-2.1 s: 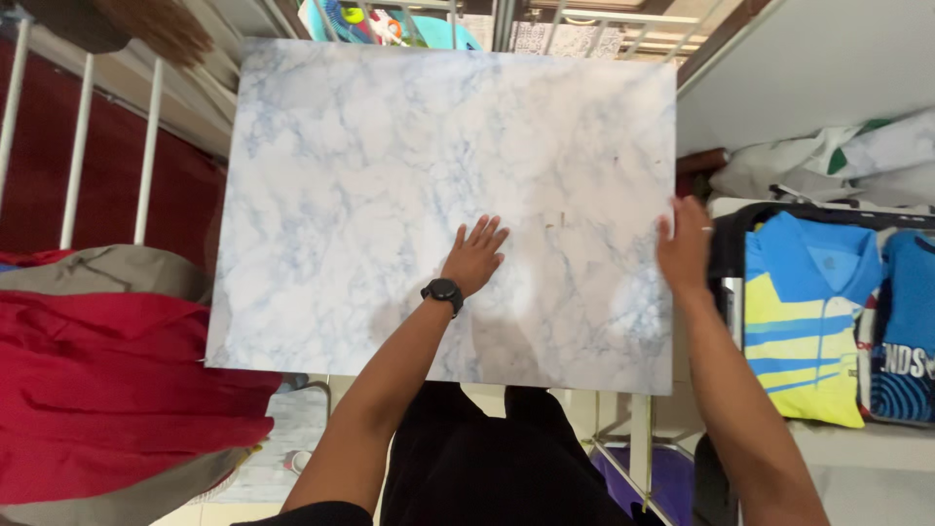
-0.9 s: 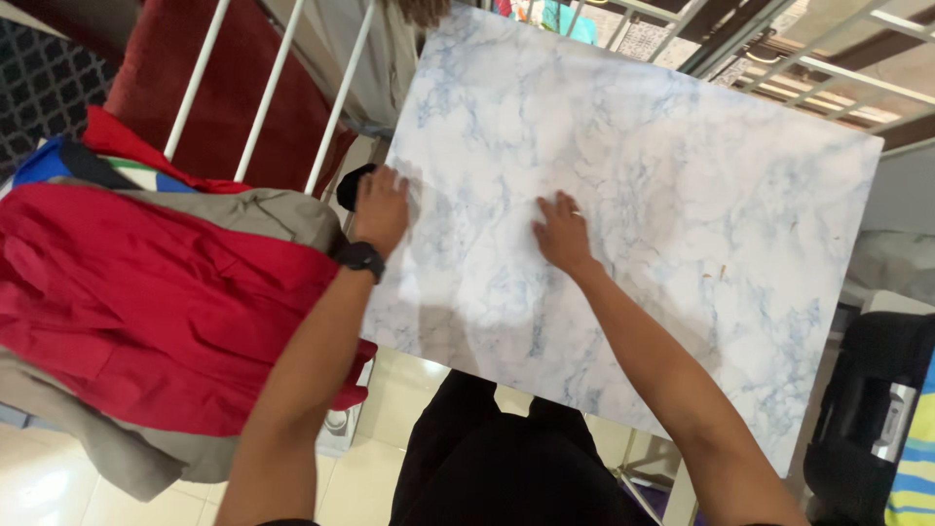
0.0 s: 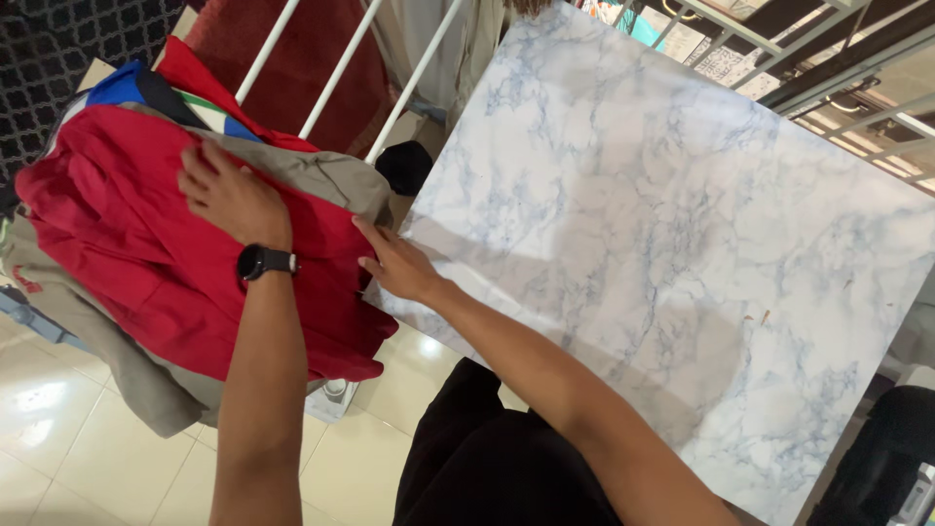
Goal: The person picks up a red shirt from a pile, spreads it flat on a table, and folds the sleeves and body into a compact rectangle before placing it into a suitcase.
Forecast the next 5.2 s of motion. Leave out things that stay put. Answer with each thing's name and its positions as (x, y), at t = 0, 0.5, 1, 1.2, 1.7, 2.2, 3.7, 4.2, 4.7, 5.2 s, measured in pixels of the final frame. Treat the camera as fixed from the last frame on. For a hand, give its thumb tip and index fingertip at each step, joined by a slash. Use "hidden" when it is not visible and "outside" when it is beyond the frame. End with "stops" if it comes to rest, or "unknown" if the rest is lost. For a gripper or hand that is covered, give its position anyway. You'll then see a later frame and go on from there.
red long-sleeved shirt: (190, 256) (208, 240) (319, 233) (394, 224) (614, 240) (644, 245) (767, 324) (835, 360) (708, 261) (663, 256)
left hand: (243, 173)/(214, 145) (254, 124)/(271, 122) (439, 105)/(441, 74) (457, 156)/(469, 118) (515, 226)/(517, 180) (574, 212)/(561, 209) (748, 221)/(764, 204) (858, 306)/(840, 314) (617, 141)/(622, 145) (575, 194)/(593, 173)
right hand: (362, 262)/(357, 216) (354, 266)/(369, 209) (459, 190)/(448, 183) (575, 151)/(589, 132) (780, 202)/(780, 207) (749, 287)/(788, 272) (902, 387)/(917, 358) outside (854, 285)/(863, 253) (752, 343)/(786, 347)

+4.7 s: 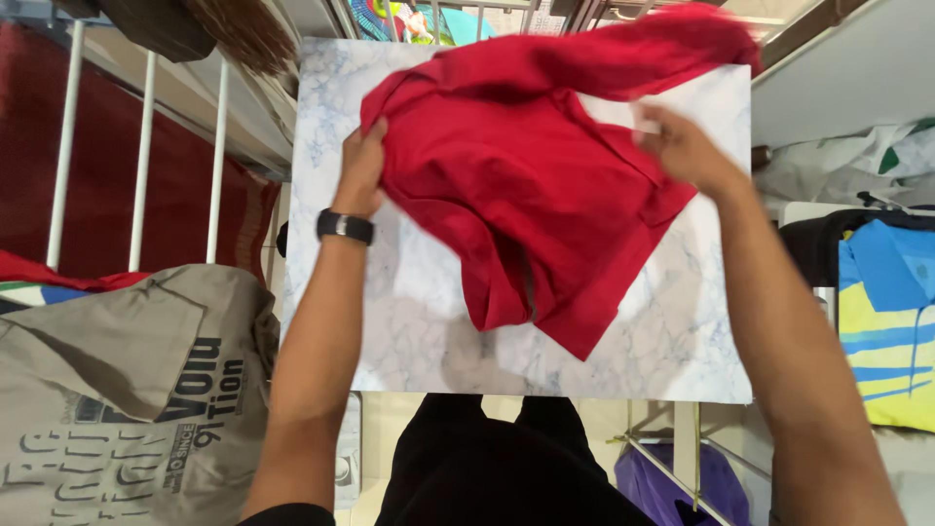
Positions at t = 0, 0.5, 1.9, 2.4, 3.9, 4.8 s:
red long-sleeved shirt: (526, 183) (507, 196) (542, 251) (545, 245) (538, 237) (541, 233)
left hand: (386, 124)/(399, 124) (400, 184)/(404, 158) (428, 168)/(431, 174) (446, 178)/(453, 162) (448, 206)/(439, 173) (455, 218)/(428, 177)
right hand: (644, 140)/(639, 110) (622, 228)/(648, 216) (645, 229)/(672, 204) (646, 227)/(673, 202) (643, 227)/(671, 203) (644, 222)/(677, 179)

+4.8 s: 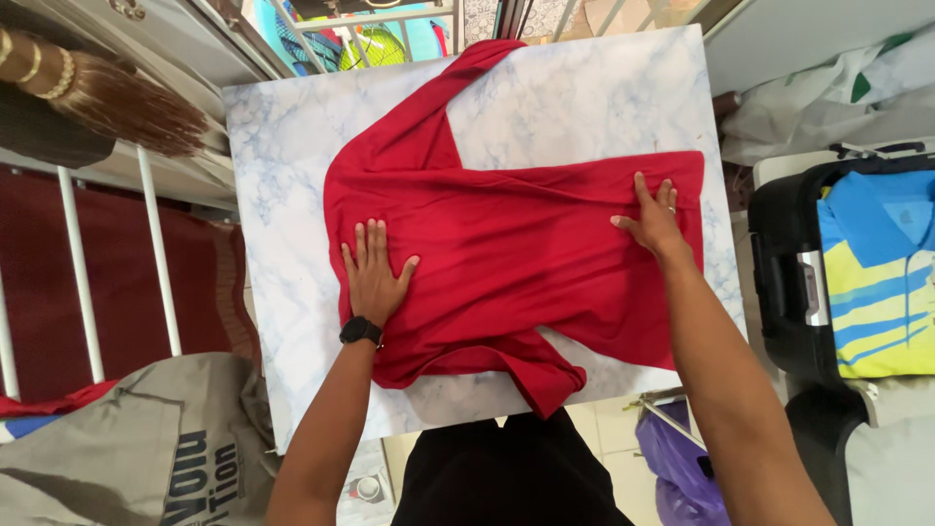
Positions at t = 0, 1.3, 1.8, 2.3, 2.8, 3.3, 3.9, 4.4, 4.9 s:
red long-sleeved shirt: (508, 256) (516, 236) (527, 239) (532, 252) (531, 265) (535, 281) (517, 281) (522, 281) (529, 281)
left hand: (416, 258)/(379, 222) (408, 254)/(388, 225) (415, 272)/(395, 246) (421, 257)/(405, 256) (450, 267)/(443, 262) (447, 248)/(445, 231) (337, 216)/(349, 216) (420, 237)/(413, 211) (433, 230)/(403, 198)
right hand: (613, 223)/(641, 173) (622, 185)/(643, 156) (639, 196)/(659, 166) (653, 206)/(665, 192) (605, 225)/(604, 214) (606, 240)/(617, 223) (608, 237)/(614, 222) (613, 230)/(627, 209) (621, 223)/(638, 209)

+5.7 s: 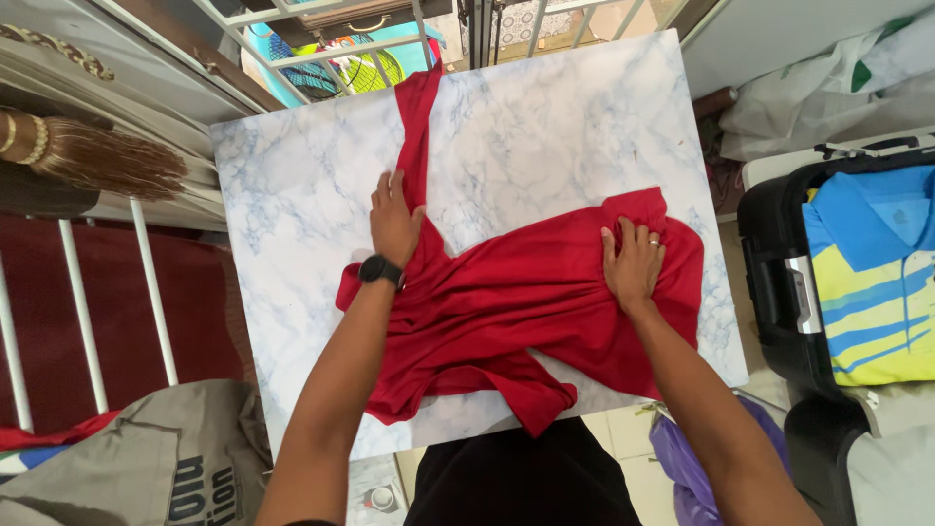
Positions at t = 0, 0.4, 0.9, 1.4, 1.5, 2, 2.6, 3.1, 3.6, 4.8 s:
red long-sleeved shirt: (514, 297) (518, 295) (506, 290) (492, 205) (485, 199) (496, 200) (493, 211) (494, 216) (492, 228) (495, 226)
left hand: (419, 209)/(399, 174) (433, 234)/(448, 224) (337, 199)/(330, 191) (237, 69)/(219, 50) (244, 68)/(197, 32) (380, 209)/(362, 192) (360, 228)/(332, 205) (469, 370)/(477, 339) (436, 379)/(451, 377) (412, 255)/(403, 231)
right hand: (604, 231)/(623, 219) (604, 229)/(623, 216) (623, 208)/(633, 194) (673, 63)/(683, 39) (646, 75)/(664, 30) (609, 181)/(628, 152) (631, 206)/(653, 182) (557, 304)/(557, 279) (561, 316)/(568, 273) (637, 257)/(655, 234)

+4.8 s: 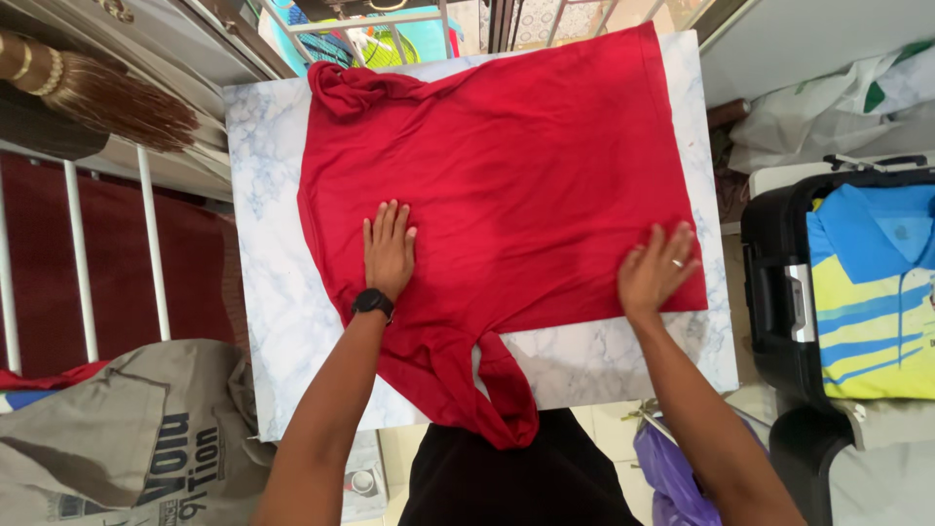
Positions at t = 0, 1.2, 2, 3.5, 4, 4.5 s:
left hand: (413, 231)/(405, 207) (422, 216)/(409, 185) (422, 215)/(406, 183) (422, 214)/(406, 182) (439, 205)/(435, 177) (475, 227)/(476, 192)
right hand: (635, 247)/(655, 226) (628, 220)/(656, 199) (510, 201)/(513, 168) (567, 129)/(584, 100) (533, 151)/(540, 118) (533, 188)/(537, 155)

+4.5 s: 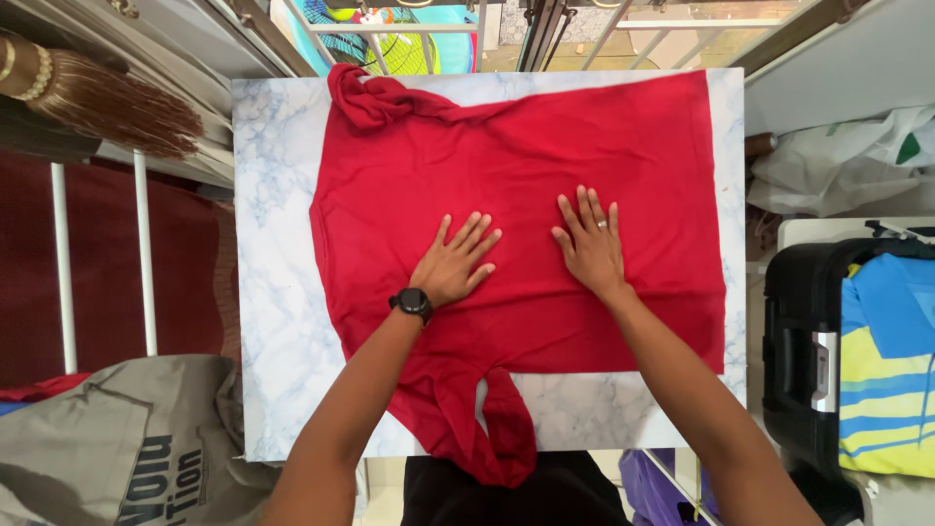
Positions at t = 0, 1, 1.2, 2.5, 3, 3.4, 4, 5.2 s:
red long-sleeved shirt: (514, 245) (522, 257) (526, 262) (518, 271) (513, 272) (508, 271) (514, 263) (525, 294)
left hand: (490, 267)/(496, 230) (359, 103)/(353, 100) (382, 85)/(384, 75) (483, 232)/(491, 197) (431, 268)/(441, 242) (450, 273)/(441, 246) (412, 215)/(408, 205) (303, 254)/(289, 261)
right hand: (555, 231)/(563, 197) (573, 234)/(575, 208) (570, 220)/(571, 203) (510, 220)/(499, 213) (638, 159)/(634, 135) (660, 144)/(653, 104) (681, 143)/(689, 123) (739, 213)/(749, 206)

